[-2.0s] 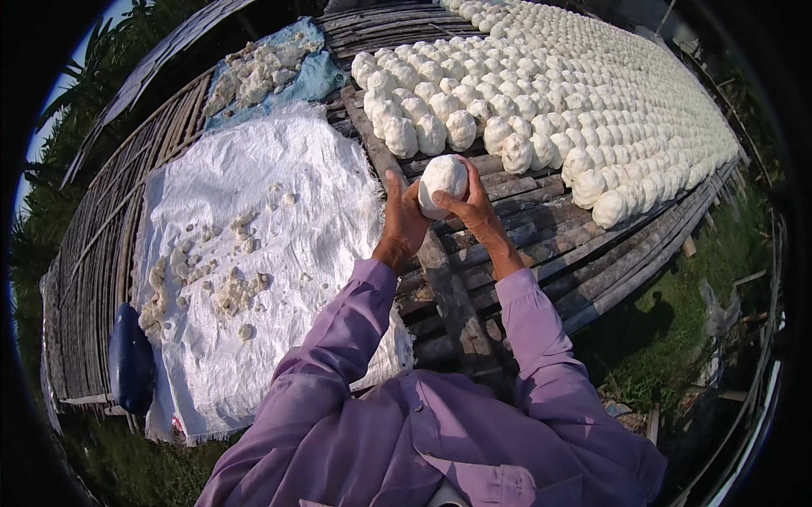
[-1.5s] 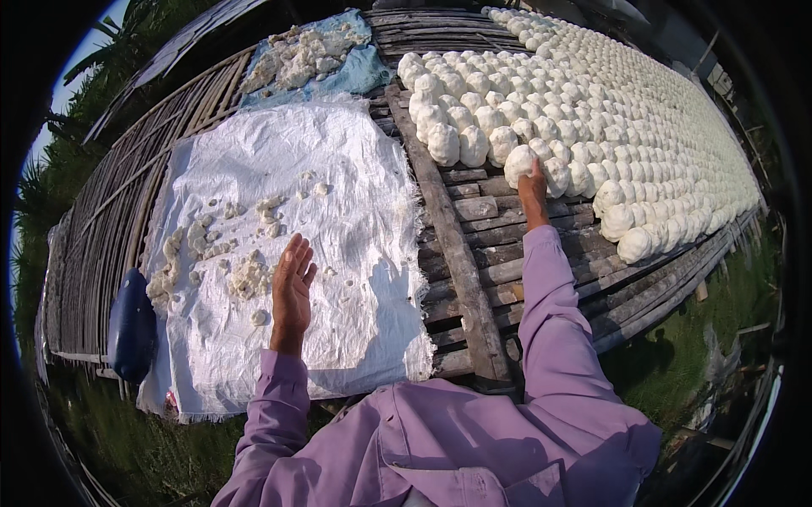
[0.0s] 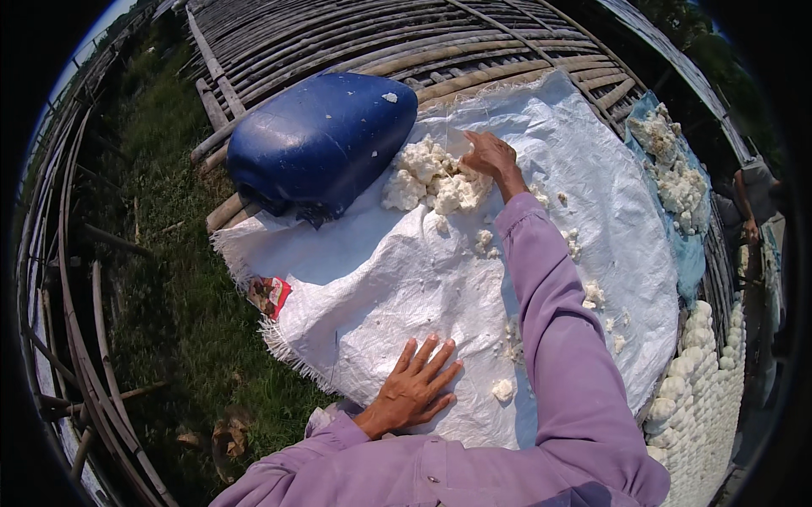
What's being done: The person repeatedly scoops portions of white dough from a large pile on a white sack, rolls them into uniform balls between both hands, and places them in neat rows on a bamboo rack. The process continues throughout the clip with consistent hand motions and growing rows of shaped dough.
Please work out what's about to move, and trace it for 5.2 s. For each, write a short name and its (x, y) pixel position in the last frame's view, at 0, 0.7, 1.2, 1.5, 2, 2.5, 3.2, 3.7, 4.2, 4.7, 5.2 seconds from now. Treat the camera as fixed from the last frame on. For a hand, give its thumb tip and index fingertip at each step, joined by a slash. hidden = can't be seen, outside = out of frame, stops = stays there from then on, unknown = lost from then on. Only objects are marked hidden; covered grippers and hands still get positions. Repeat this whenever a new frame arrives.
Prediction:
white dough lump: (514, 340) (514, 340) (514, 340) (531, 329) (582, 322) (535, 332) (559, 361) (583, 347) (588, 359) (637, 411) (641, 461)
thin white string: hidden hidden (500, 190) (493, 187) (482, 182) (448, 58) hidden hidden hidden hidden hidden
left hand: (453, 397)/(460, 364) (451, 393)/(459, 361) (446, 391)/(455, 359) (445, 391)/(455, 358) (512, 274)/(525, 257) (454, 60)/(455, 63) (527, 326)/(533, 318) (576, 293)/(603, 316) (587, 312)/(609, 325) (647, 379)/(653, 391) (661, 435)/(659, 442)
right hand: (464, 157)/(469, 134) (555, 184)/(559, 177) (558, 208)/(559, 203) (526, 325)/(545, 304) (562, 325)/(577, 300) (522, 322)/(546, 301) (568, 350)/(575, 337) (623, 334)/(623, 316) (619, 360)/(614, 345) (656, 421)/(657, 408) (664, 461)/(659, 453)

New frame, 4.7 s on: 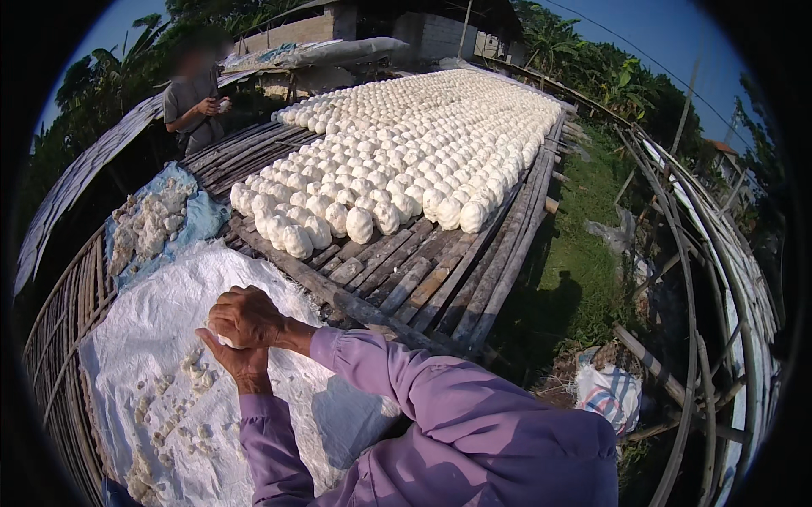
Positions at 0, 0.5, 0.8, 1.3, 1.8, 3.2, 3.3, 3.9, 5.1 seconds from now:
white dough lump: (228, 333) (305, 280) (305, 276) (306, 265) (315, 257) (311, 238) (310, 244) (324, 272) hidden
left hand: (199, 334)/(227, 305) (262, 278)/(293, 257) (269, 275)/(302, 261) (267, 269)/(299, 253) (276, 257)/(307, 242) (273, 251)/(300, 231) (272, 253)/(295, 235) (291, 271)/(313, 262) outside
right hand: (214, 324)/(216, 315) (288, 258)/(291, 261) (302, 246)/(299, 240) (308, 233)/(306, 227) (314, 235)/(311, 227) (327, 213)/(315, 215) (318, 222)/(309, 222) (330, 283)/(327, 241) (311, 416)/(316, 422)

